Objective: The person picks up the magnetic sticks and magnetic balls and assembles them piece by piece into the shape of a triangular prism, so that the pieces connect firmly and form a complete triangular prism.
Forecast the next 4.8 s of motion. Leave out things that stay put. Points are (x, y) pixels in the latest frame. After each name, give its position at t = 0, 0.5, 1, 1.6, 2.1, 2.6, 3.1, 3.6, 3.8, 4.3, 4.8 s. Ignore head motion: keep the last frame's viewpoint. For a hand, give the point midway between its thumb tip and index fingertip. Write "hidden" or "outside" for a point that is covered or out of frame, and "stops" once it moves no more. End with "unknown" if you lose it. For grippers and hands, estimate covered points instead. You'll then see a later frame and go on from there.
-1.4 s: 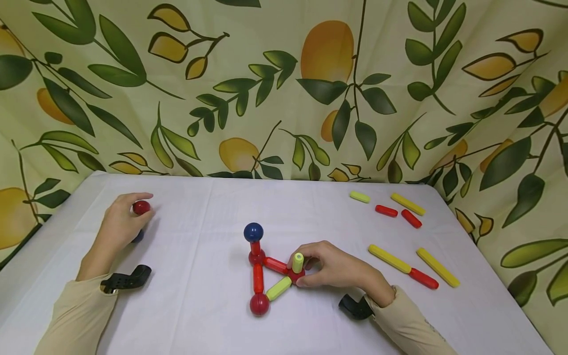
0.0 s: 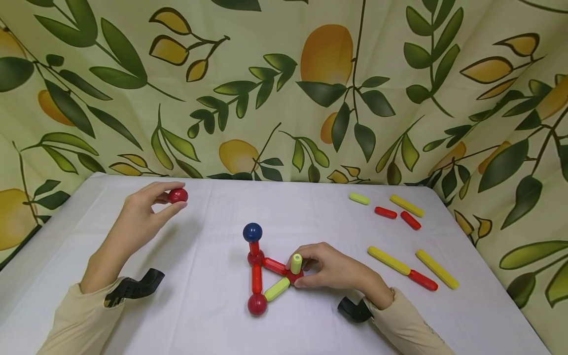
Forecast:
magnetic stick-and-ball triangular structure: (268, 276) (266, 274) (264, 271) (265, 273) (264, 273) (266, 272) (261, 270) (265, 267) (269, 266) (270, 260) (270, 260)
red magnetic ball: (178, 196) (197, 198) (231, 222) (268, 252) (281, 263) (285, 263) (286, 269) (287, 271) (285, 274) (270, 272) (269, 271)
left hand: (184, 197) (202, 201) (237, 227) (275, 259) (288, 269) (290, 269) (249, 283) (246, 286) (247, 274) (250, 255) (252, 256)
right hand: (294, 282) (293, 284) (290, 285) (285, 291) (277, 289) (276, 290) (279, 293) (281, 295) (281, 295) (280, 296) (297, 277)

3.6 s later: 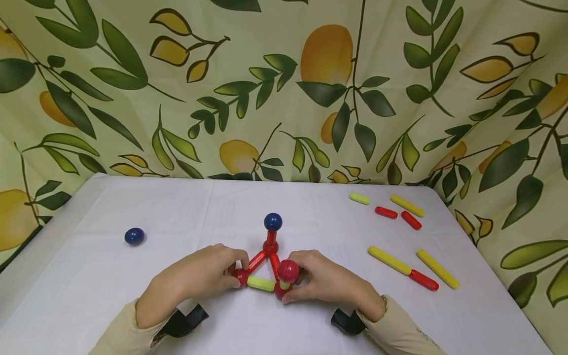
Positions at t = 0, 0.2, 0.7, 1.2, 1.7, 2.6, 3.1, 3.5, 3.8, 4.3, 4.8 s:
magnetic stick-and-ball triangular structure: (265, 267) (270, 266) (270, 260) (271, 260) (270, 257) (275, 255) (274, 248) stops
red magnetic ball: (288, 271) (285, 274) (270, 272) (270, 271) (261, 266) (263, 260) (256, 246) (255, 241) stops
left hand: (246, 286) (248, 274) (250, 255) (253, 256) (251, 259) (268, 284) (259, 271) (258, 267) stops
right hand: (282, 295) (281, 295) (280, 296) (297, 277) (308, 263) (299, 246) (299, 247) (315, 243) (333, 249) (358, 258) (382, 264)

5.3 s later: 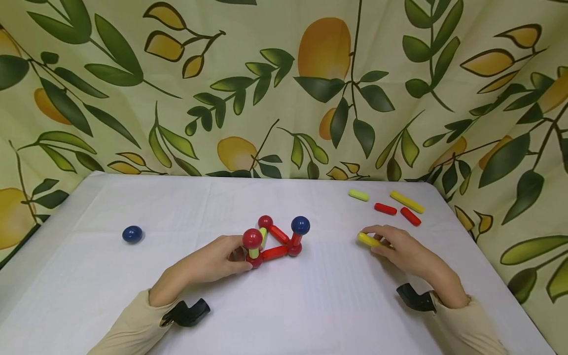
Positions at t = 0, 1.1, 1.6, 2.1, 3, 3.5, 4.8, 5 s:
long yellow magnetic stick: (374, 244) (355, 232) (341, 244) (319, 262) (283, 275) (274, 266) (267, 251) (268, 251)
right hand: (370, 245) (355, 234) (338, 246) (316, 263) (281, 276) (272, 267) (274, 255) (275, 254)

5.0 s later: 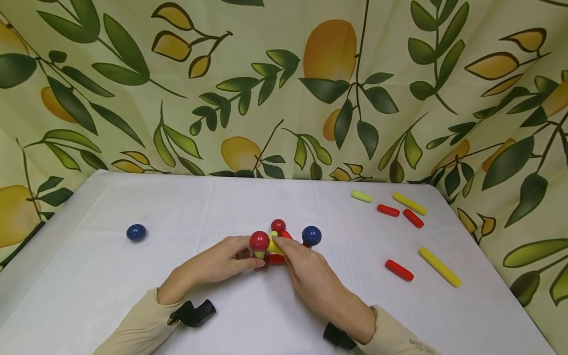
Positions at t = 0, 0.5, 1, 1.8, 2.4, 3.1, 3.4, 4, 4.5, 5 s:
right hand: (279, 254) (311, 239) (304, 252) (301, 254) (301, 257) (301, 258) (301, 258) (327, 255) (356, 260) (381, 266)

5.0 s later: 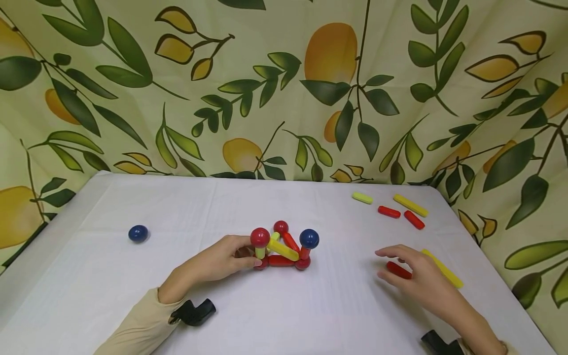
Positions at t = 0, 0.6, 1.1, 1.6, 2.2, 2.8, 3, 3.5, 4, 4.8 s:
short red magnetic stick: (399, 270) (400, 271) (400, 271) (384, 259) (366, 243) (347, 233) (341, 229) (327, 217) (305, 216) (286, 231)
right hand: (382, 267) (393, 273) (397, 276) (379, 263) (362, 246) (344, 235) (337, 232) (324, 219) (302, 219) (282, 238)

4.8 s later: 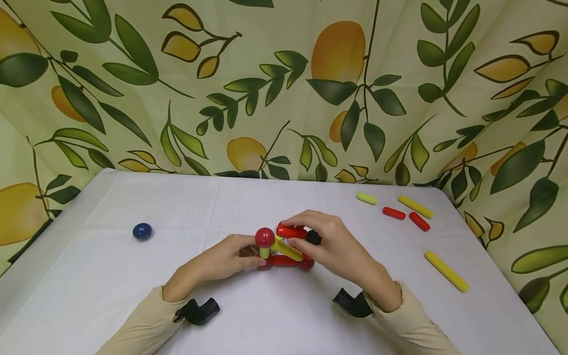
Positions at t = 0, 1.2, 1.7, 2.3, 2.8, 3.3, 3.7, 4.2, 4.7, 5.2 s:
magnetic stick-and-ball triangular structure: (286, 250) (285, 251) (286, 251) (287, 253) (289, 252) (289, 256) (290, 256) (289, 262) (289, 264) (286, 260)
red magnetic ball: (264, 238) (265, 237) (266, 241) (270, 249) (269, 245) (279, 261) (279, 261) (287, 271) (290, 275) (299, 266)
long yellow magnetic stick: (288, 251) (288, 252) (289, 253) (293, 254) (292, 254) (298, 258) (299, 258) (302, 261) (303, 262) hidden
short red magnetic stick: (292, 232) (289, 237) (291, 238) (294, 240) (293, 242) (298, 245) (299, 245) (300, 248) (300, 251) (298, 241)
left hand: (270, 261) (270, 261) (271, 267) (276, 276) (274, 273) (279, 280) (274, 256) (271, 260) (270, 263) (267, 265)
right hand: (287, 238) (285, 243) (287, 243) (297, 244) (301, 247) (310, 244) (310, 243) (309, 244) (324, 226) (350, 210)

